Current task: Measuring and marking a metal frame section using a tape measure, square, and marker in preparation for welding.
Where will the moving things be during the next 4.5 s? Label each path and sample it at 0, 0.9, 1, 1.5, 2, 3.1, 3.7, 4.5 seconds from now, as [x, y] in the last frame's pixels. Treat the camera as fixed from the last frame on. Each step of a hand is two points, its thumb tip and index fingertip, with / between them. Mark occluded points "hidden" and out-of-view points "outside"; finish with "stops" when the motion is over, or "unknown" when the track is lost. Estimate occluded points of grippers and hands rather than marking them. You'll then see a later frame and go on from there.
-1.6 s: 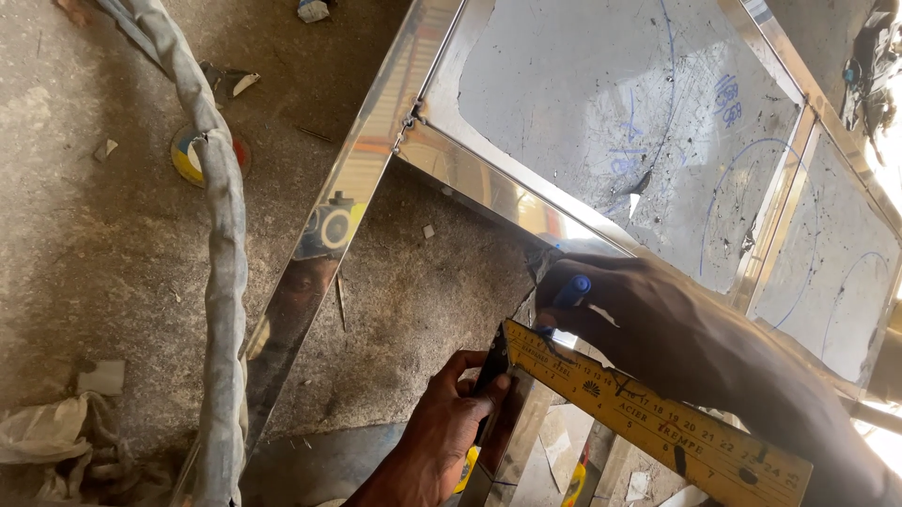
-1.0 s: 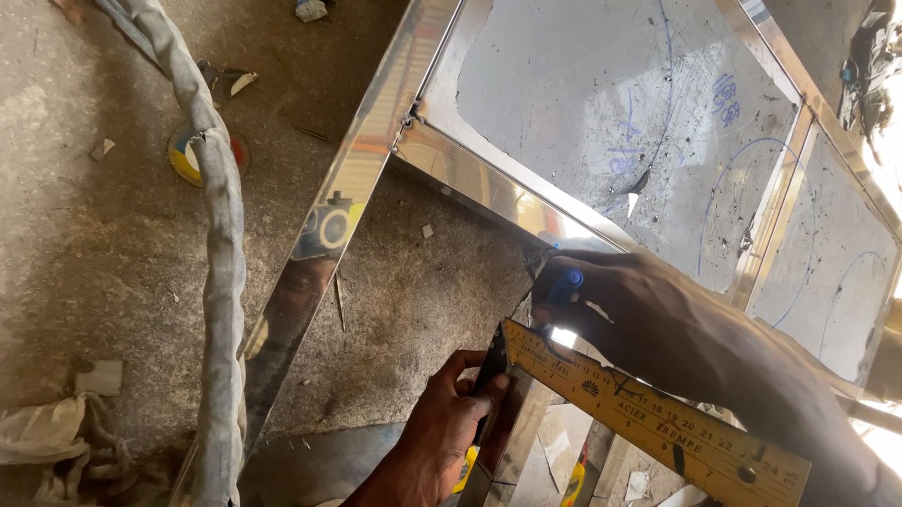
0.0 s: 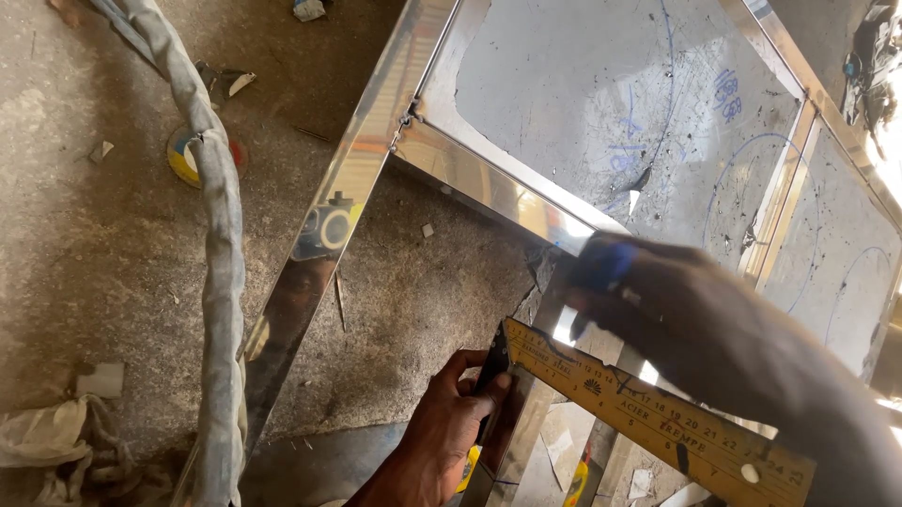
yellow try square with black handle: [630, 404] outside outside [699, 403] [702, 423] [712, 433] [706, 427] [700, 428]
blue marker pen: [599, 282] outside outside outside [867, 439] [734, 390] [705, 383] [659, 385]
left hand: [508, 379]/[505, 365] [576, 500]/[548, 496] [572, 466]/[552, 463] [621, 424]/[610, 420] [599, 444]/[598, 416] [607, 432]/[598, 402] [608, 426]/[594, 398] [597, 441]/[593, 396]
right hand: [590, 313]/[555, 292] outside outside outside outside/[900, 425] [729, 406]/[719, 380] [714, 386]/[689, 376] [659, 384]/[643, 393]

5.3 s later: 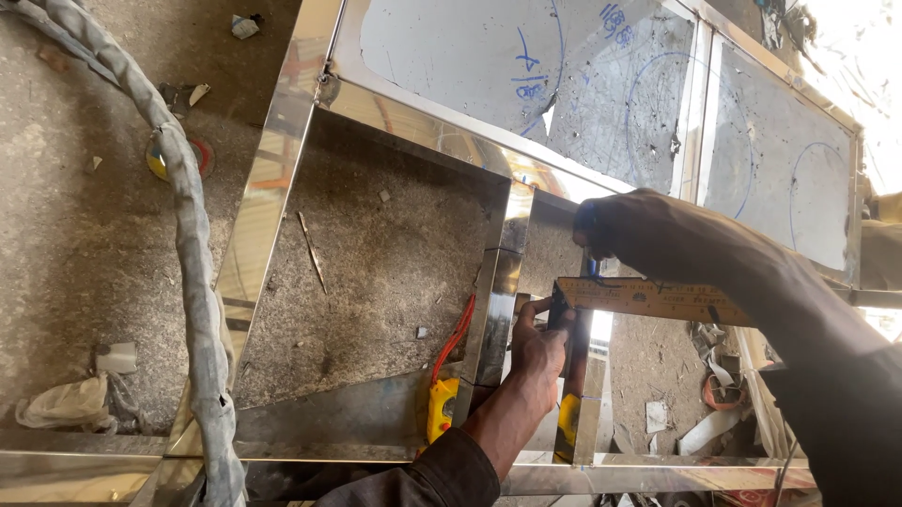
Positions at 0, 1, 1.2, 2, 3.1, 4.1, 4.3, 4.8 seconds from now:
yellow try square with black handle: [655, 299] [614, 316] [550, 286] [784, 415] [654, 415] [632, 374] [624, 375] [574, 312]
blue marker pen: [591, 239] [880, 293] [864, 328] [881, 433] [828, 480] outside [696, 481] [644, 441]
left hand: [569, 334]/[559, 303] [570, 344]/[577, 351] [561, 360]/[566, 382] [631, 385]/[577, 340] [585, 339]/[557, 315] [586, 327]/[563, 303] [586, 326]/[567, 304] [581, 330]/[573, 305]
right hand: [601, 236]/[591, 252] outside/[890, 274] [874, 298]/[843, 305] [773, 412]/[782, 401] [749, 479]/[779, 423] outside/[696, 492] [686, 503]/[700, 472] [644, 467]/[655, 466]

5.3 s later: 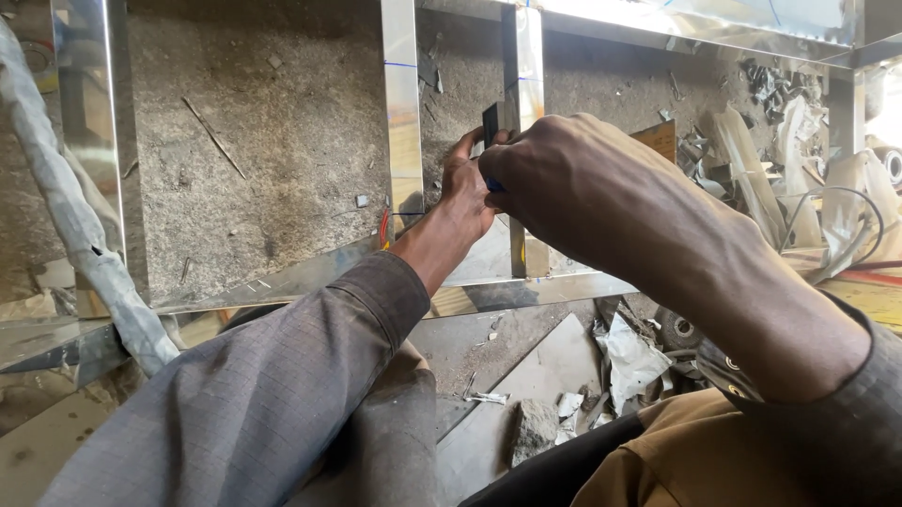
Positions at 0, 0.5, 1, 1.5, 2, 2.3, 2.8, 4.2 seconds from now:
left hand: [492, 149]/[495, 122] [485, 145]/[491, 122] [496, 146]/[494, 121] [502, 132]/[496, 122] stops
right hand: [493, 193]/[513, 207] [490, 189]/[518, 216] [494, 188]/[526, 221] [496, 192]/[520, 229] [499, 188]/[524, 228] [495, 197]/[512, 226] [500, 189]/[527, 230] [495, 196]/[514, 228]

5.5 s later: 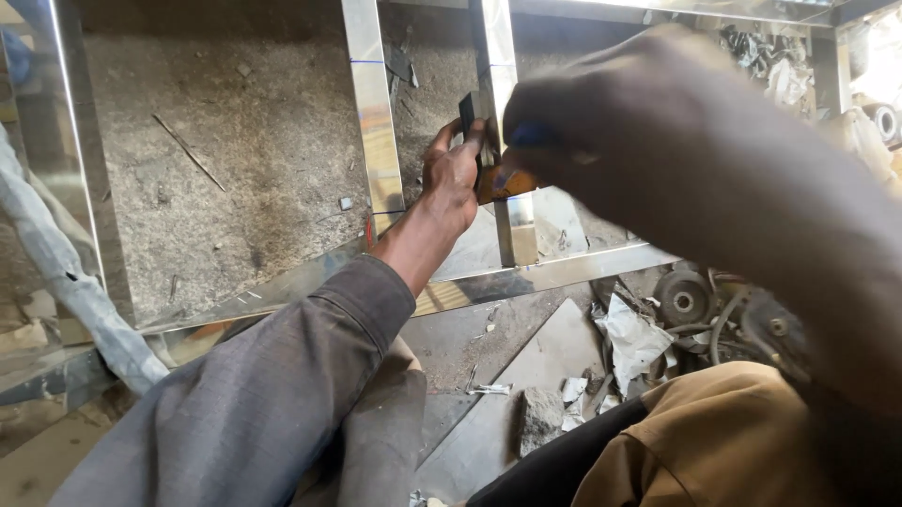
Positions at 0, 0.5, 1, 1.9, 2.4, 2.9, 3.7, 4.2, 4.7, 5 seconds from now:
yellow try square with black handle: [507, 180] [599, 112] outside [436, 149] [327, 119] [303, 128] [338, 150] stops
blue marker pen: [521, 141] hidden hidden [837, 35] [721, 137] [485, 207] [502, 119] [557, 40] [588, 25] [561, 33]
yellow tape measure with red strap: [371, 239] [371, 239] [371, 239] [371, 239] [371, 239] [371, 239] [462, 156] [487, 83] [547, 105] [517, 43]
left hand: [480, 123]/[475, 115] [475, 51]/[465, 65] outside/[421, 27] [296, 107]/[307, 146] [122, 134]/[152, 145] [225, 214]/[217, 222] [360, 157]/[368, 152] [441, 73]/[438, 78] [525, 98]/[516, 76] [503, 17]/[479, 45]

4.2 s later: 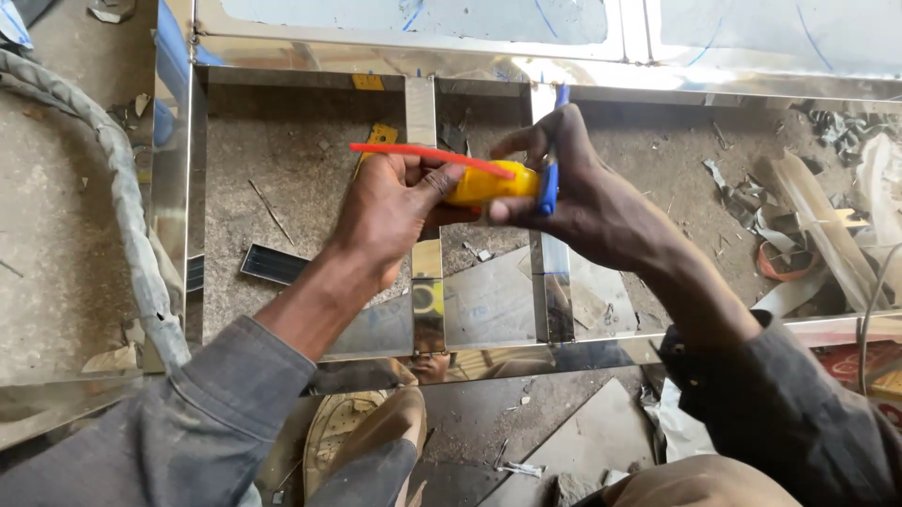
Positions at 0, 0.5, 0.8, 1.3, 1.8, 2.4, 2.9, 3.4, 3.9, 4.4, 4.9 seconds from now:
blue marker pen: [552, 155] [586, 140] [556, 149] [649, 133] [688, 134] [633, 149] [608, 144] [606, 131] stops
yellow tape measure with red strap: [496, 184] [542, 209] [516, 158] [624, 148] [664, 147] [604, 195] [607, 199] [585, 146] stops
left hand: [460, 173]/[458, 176] [517, 206]/[513, 186] [501, 140]/[486, 157] [381, 119]/[357, 119] [356, 133]/[390, 123] [404, 140]/[400, 142] [403, 144]/[417, 141] [412, 141]/[419, 134] [412, 141]/[417, 139] stops
right hand: [495, 221]/[531, 149] [552, 133]/[526, 190] [492, 217]/[512, 120] [619, 184]/[605, 138] [650, 172]/[655, 140] [590, 158]/[598, 137] [562, 154]/[568, 135] [564, 147]/[571, 139] stops

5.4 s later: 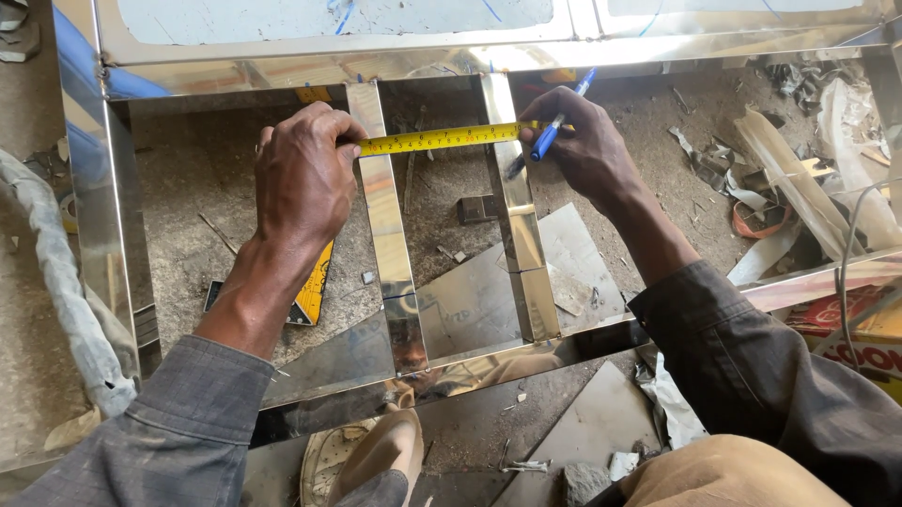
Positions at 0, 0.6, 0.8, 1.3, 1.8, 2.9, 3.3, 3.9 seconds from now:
blue marker pen: [561, 117] [562, 116] [562, 117] [583, 109] [636, 95] [598, 129] [599, 128] [592, 131]
yellow tape measure with red strap: [540, 131] [540, 132] [540, 131] [565, 150] [574, 151] [507, 133] stops
right hand: [521, 134]/[529, 129] [523, 133]/[529, 128] [523, 134]/[530, 129] [567, 90]/[562, 87] [615, 69]/[587, 64] [535, 124]/[539, 123] [537, 122]/[542, 127] [526, 129]/[531, 133]

